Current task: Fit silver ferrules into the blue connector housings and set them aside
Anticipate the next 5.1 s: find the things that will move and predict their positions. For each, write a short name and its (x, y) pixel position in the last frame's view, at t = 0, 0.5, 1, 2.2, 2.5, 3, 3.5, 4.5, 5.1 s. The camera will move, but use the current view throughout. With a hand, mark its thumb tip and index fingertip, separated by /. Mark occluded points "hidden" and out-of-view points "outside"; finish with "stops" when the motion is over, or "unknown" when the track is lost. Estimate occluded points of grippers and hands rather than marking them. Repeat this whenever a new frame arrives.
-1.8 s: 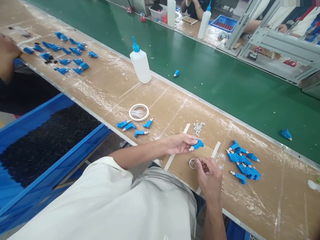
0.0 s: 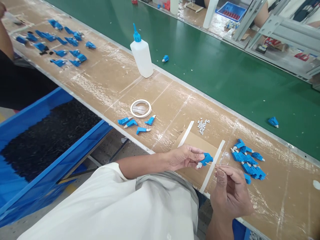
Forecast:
blue connector housing: (206, 159) (206, 159) (203, 157) (190, 135) (194, 139) (191, 139) (189, 138) (183, 135) (195, 139)
blue connector housing: (273, 122) (273, 122) (273, 122) (251, 110) (254, 142) hidden hidden hidden hidden
thin wooden applicator stick: (213, 165) (212, 167) (213, 168) (200, 163) stops
small silver ferrule: hidden hidden hidden hidden hidden hidden hidden (201, 119) (215, 148)
left hand: (207, 157)/(208, 159) (207, 158)/(207, 160) (202, 154)/(206, 159) (188, 132)/(193, 135) (192, 137)/(196, 139) (190, 137)/(194, 138) (187, 135)/(192, 136) (182, 131)/(187, 133) (194, 137)/(199, 136)
right hand: (220, 170)/(219, 170) (218, 170)/(216, 171) (223, 172)/(223, 171) (247, 112)/(248, 108) (251, 143)/(250, 139) (228, 128)/(225, 126) (211, 117)/(208, 123) (204, 118)/(203, 121) (221, 148)/(220, 148)

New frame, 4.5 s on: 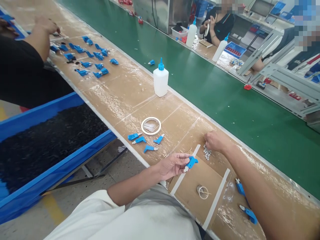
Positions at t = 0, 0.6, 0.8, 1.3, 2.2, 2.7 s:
blue connector housing: (191, 162) (205, 171) (211, 176) (215, 183) (215, 187) (214, 185)
small silver ferrule: (206, 143) (224, 183) (224, 189) (219, 194) (212, 194) (209, 191)
left hand: (191, 160)/(194, 160) (205, 169)/(208, 166) (211, 174)/(212, 171) (215, 181)/(214, 175) (216, 190)/(214, 178) (216, 190)/(213, 179)
right hand: (209, 143)/(208, 145) (231, 185)/(229, 183) (227, 192)/(224, 188) (223, 197)/(219, 195) (215, 195)/(214, 198) (209, 193)/(211, 196)

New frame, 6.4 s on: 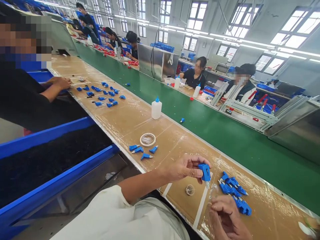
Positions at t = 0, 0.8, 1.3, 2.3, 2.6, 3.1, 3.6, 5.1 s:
blue connector housing: (205, 171) (206, 173) (205, 170) (187, 164) (186, 165) (181, 171) (184, 169) (190, 178)
thin wooden applicator stick: (190, 190) (190, 190) (190, 190) (190, 187) (188, 186) (189, 188) (190, 190) (193, 180)
left hand: (205, 174)/(209, 168) (210, 179)/(213, 175) (202, 170)/(211, 165) (187, 162)/(193, 163) (185, 162)/(191, 164) (183, 169)/(185, 168) (185, 170)/(186, 169) (190, 174)/(195, 182)
right hand: (210, 202)/(212, 204) (209, 183)/(211, 176) (206, 175)/(208, 170) (192, 186)/(191, 190) (189, 187)/(189, 190) (184, 192)/(182, 194) (193, 195)/(187, 193) (197, 188)/(194, 183)

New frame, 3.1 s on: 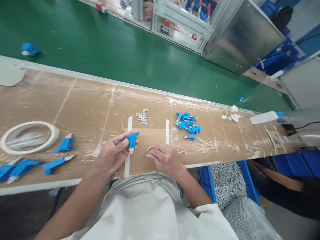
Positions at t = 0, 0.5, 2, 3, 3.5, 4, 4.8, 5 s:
blue connector housing: (132, 141) (133, 138) (147, 142) (138, 138) (130, 137) (127, 136) (126, 133) (129, 133)
small silver ferrule: hidden hidden hidden hidden hidden (147, 117) (149, 121) (148, 126)
left hand: (130, 139)/(136, 133) (133, 140)/(138, 133) (142, 141)/(155, 139) (133, 136)/(146, 135) (124, 134)/(137, 132) (121, 134)/(136, 132) (121, 131)/(134, 130) (122, 131)/(136, 130)
right hand: (148, 154)/(148, 155) (157, 151)/(151, 154) (157, 147)/(150, 147) (155, 146)/(153, 144) (152, 116)/(152, 119) (147, 117)/(148, 120) (148, 123)/(152, 125) (147, 124)/(148, 125)

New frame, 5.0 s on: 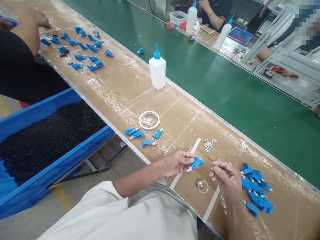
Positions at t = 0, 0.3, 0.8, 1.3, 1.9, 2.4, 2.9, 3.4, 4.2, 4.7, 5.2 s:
blue connector housing: (196, 163) (198, 164) (200, 166) (203, 169) (203, 169) (202, 172) (200, 173) (202, 179) (198, 175) stops
small silver ferrule: (213, 167) (215, 168) (214, 177) (208, 179) (211, 184) (209, 184) (207, 184) (206, 184) (204, 182) (202, 180) hidden
left hand: (195, 160)/(200, 162) (197, 161)/(201, 162) (199, 163)/(203, 164) (203, 168)/(206, 166) (202, 166)/(206, 165) (203, 163)/(209, 162) (202, 166)/(208, 162) (204, 176)/(211, 166) (203, 176)/(209, 165) stops
right hand: (214, 166)/(211, 164) (217, 169)/(215, 165) (217, 178)/(216, 175) (211, 181)/(211, 179) (212, 188)/(214, 185) unknown

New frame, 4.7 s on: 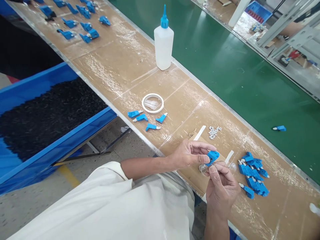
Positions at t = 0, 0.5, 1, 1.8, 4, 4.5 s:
blue connector housing: (212, 157) (211, 159) (209, 162) (224, 175) (227, 75) (227, 75)
blue connector housing: (279, 128) (279, 128) (279, 128) (279, 128) (265, 147) (258, 189)
left hand: (213, 161)/(216, 151) (212, 163)/(214, 153) (212, 165)/(214, 155) (231, 178)/(232, 166) (262, 149)/(259, 145) (274, 196)/(245, 182)
right hand: (212, 167)/(210, 170) (208, 168)/(208, 170) (207, 171)/(209, 170) (217, 177)/(224, 172) unknown

